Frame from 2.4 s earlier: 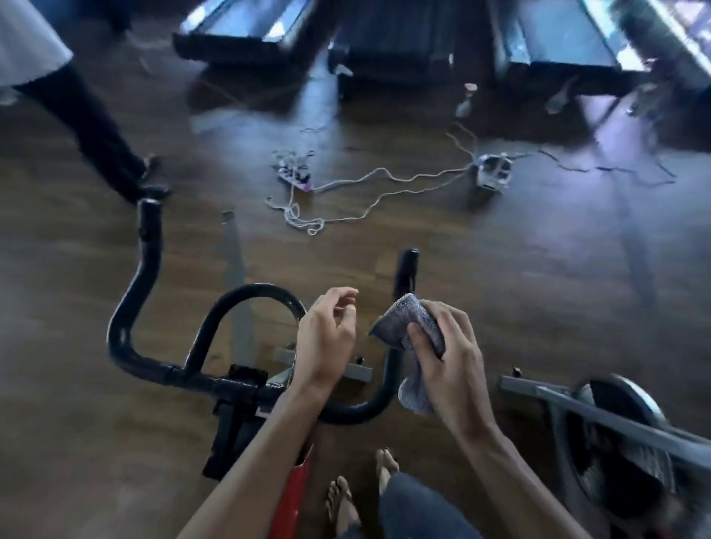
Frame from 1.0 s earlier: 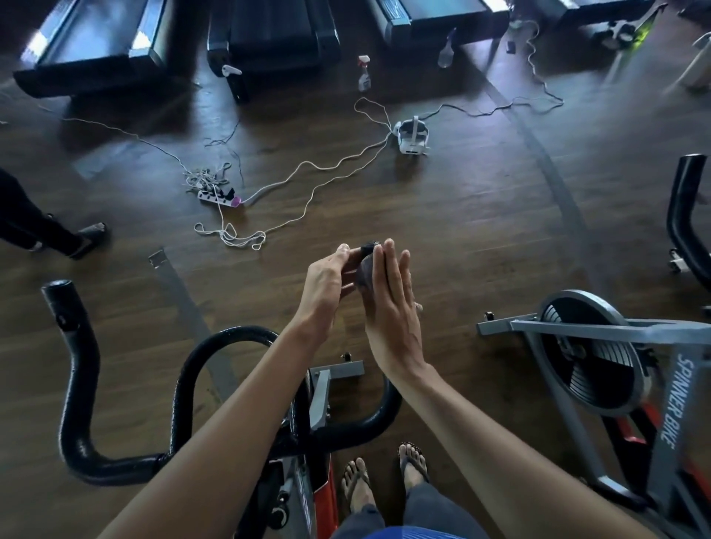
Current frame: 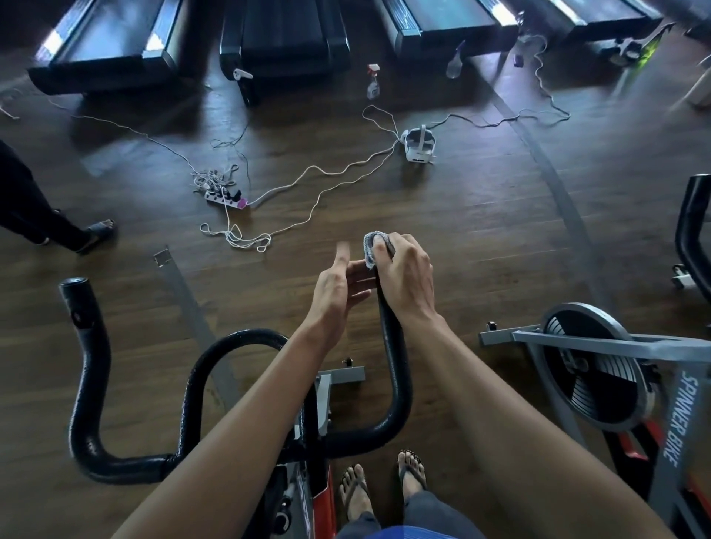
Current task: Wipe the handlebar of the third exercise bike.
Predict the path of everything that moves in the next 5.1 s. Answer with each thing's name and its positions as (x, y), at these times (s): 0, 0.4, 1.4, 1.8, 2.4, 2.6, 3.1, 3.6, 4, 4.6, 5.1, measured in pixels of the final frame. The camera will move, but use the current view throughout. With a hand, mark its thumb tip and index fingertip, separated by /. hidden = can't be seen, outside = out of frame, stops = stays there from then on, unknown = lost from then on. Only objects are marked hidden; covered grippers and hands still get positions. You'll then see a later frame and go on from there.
grey cleaning cloth: (375, 247) (381, 290) (386, 328) (384, 350) (386, 362) (387, 391) (333, 442) (379, 430) (385, 412) (384, 409) (277, 459)
left hand: (344, 245)/(381, 266) (346, 250)/(383, 268) (355, 252)/(386, 268) (361, 259)/(389, 270) (287, 506)/(271, 456) (291, 502)/(273, 454) (277, 506)/(256, 454) (282, 506)/(256, 453) (283, 506)/(256, 453) (277, 504)/(249, 455) (266, 500)/(220, 460)
right hand: (382, 241)/(380, 260) (364, 299)/(383, 279) (390, 347)/(400, 308) (393, 373)/(394, 336) (393, 384)/(395, 348) (394, 412)/(396, 372) (361, 474)/(329, 429) (411, 460)/(383, 412) (380, 434)/(386, 392) (387, 426)/(382, 391) (298, 470)/(276, 441)

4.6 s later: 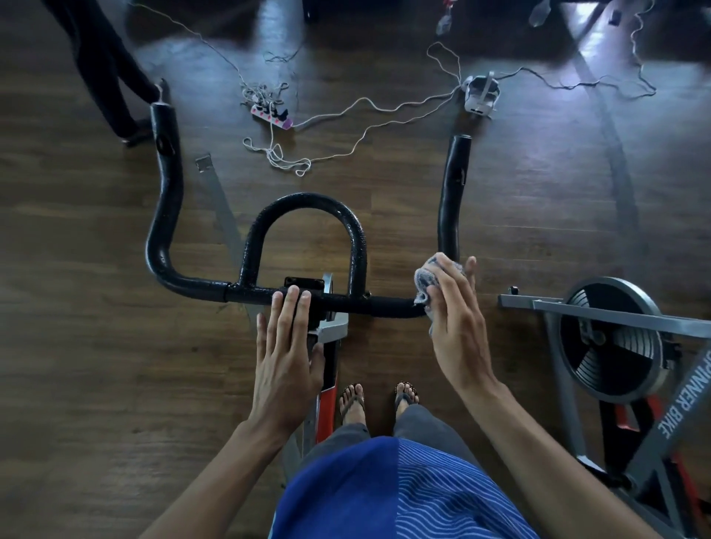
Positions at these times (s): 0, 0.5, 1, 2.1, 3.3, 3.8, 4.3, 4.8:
grey cleaning cloth: (431, 280) (325, 303) (328, 314) (282, 305) (338, 311) (344, 300) stops
left hand: (315, 347)/(300, 294) (308, 338)/(274, 295) (307, 334)/(271, 295) (322, 368)/(287, 334) (331, 358)/(318, 326) (377, 314)/(349, 290) (367, 307)/(353, 282) (359, 308)/(346, 281)
right hand: (433, 290)/(429, 268) (343, 316)/(327, 288) (347, 318)/(324, 286) (294, 309)/(272, 286) (347, 329)/(336, 291) (392, 294)/(370, 269) (420, 273)/(407, 270) (418, 275)/(405, 273)

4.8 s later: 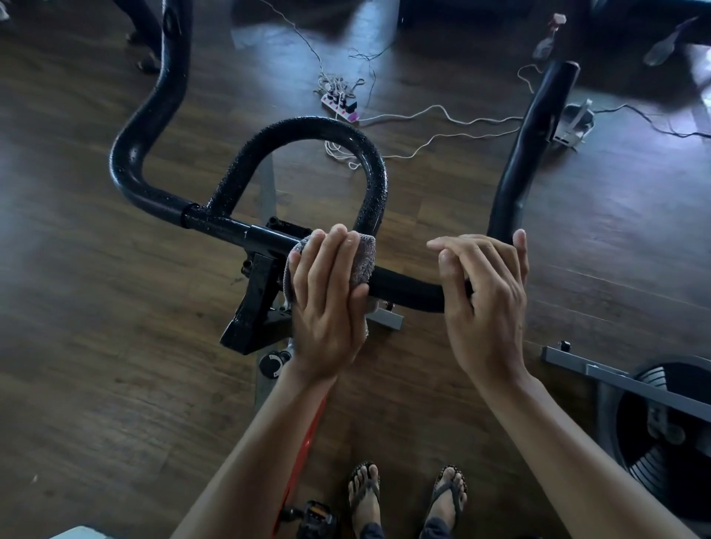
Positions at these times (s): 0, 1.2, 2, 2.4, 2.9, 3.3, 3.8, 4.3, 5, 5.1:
grey cleaning cloth: (339, 263) (400, 293) (462, 296) (465, 309) (489, 280) (503, 240) (529, 195) (528, 170) (550, 229) (530, 241)
left hand: (353, 276)/(347, 236) (460, 302)/(438, 258) (501, 267)/(461, 259) (503, 257)/(466, 252) (511, 216)/(481, 210) (517, 172)/(491, 170) (534, 119)/(515, 121) (528, 131)/(521, 116) (536, 231)/(494, 212) (510, 256)/(482, 231)
right hand: (452, 253)/(434, 247) (497, 253)/(477, 241) (525, 227)/(495, 218) (539, 206)/(521, 202) (541, 127)/(522, 132) (542, 105)/(533, 108) (576, 77)/(545, 87) (596, 62)/(574, 66) (565, 207)/(521, 207) (547, 235)/(488, 228)

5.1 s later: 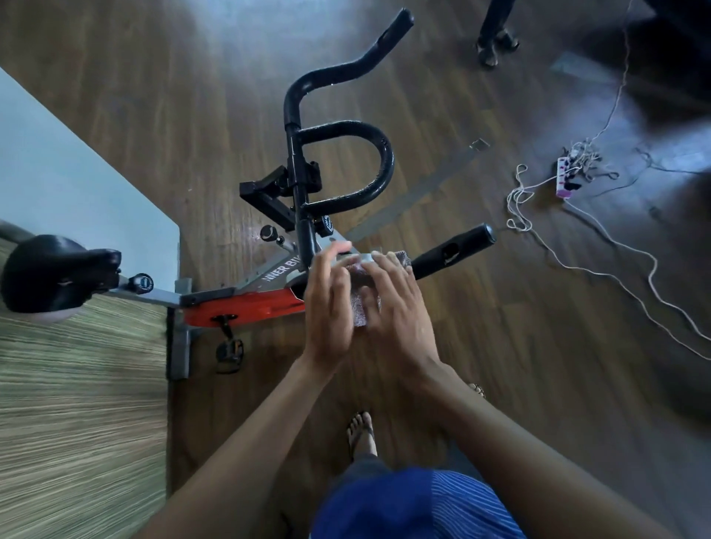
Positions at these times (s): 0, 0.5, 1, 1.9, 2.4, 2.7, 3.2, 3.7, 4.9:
grey cleaning cloth: (363, 286) (379, 282) (348, 238) (466, 197) (471, 235) (470, 240) (424, 270) (401, 281) (319, 274)
left hand: (332, 267)/(342, 249) (302, 251)/(303, 235) (257, 226)/(258, 211) (455, 248)/(445, 238) (496, 255)/(479, 246) (498, 238)/(479, 237) (497, 235)/(474, 255) (490, 234)/(468, 252) (369, 268)/(323, 300)
right hand: (362, 286)/(362, 262) (350, 292)/(347, 270) (333, 205)/(307, 197) (434, 186)/(425, 193) (450, 240)/(444, 242) (460, 221)/(446, 254) (408, 256)/(410, 290) (388, 267)/(383, 298) (328, 263)/(301, 280)

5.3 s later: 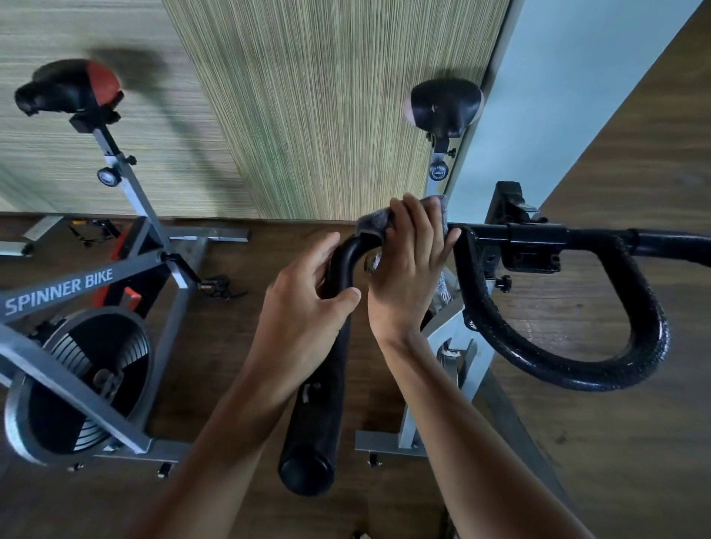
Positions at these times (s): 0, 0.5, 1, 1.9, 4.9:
grey cleaning cloth: (391, 220) (379, 224) (400, 221) (292, 417) hidden
left hand: (356, 292)/(337, 227) (355, 292)/(344, 236) (335, 271)/(346, 249) (182, 458)/(319, 408) (276, 271)/(332, 268)
right hand: (397, 235)/(404, 204) (385, 239)/(389, 205) (392, 236)/(386, 211) (285, 392)/(266, 451) unknown

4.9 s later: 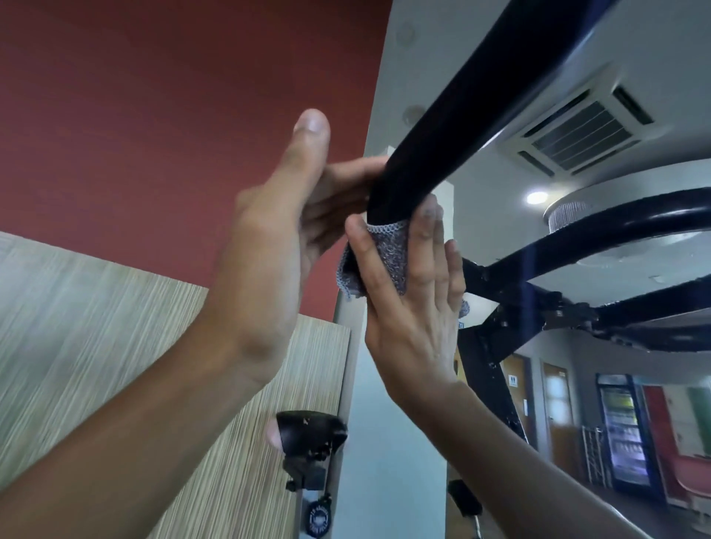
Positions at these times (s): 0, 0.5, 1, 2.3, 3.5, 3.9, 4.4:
grey cleaning cloth: hidden (422, 277) (441, 290) (595, 80) (475, 243) (481, 267) (539, 267)
left hand: (312, 128)/(412, 169) (333, 128)/(415, 160) outside/(500, 87) (441, 97)/(452, 104) (424, 246)/(422, 274) (419, 265)/(412, 276) (454, 258)/(426, 263)

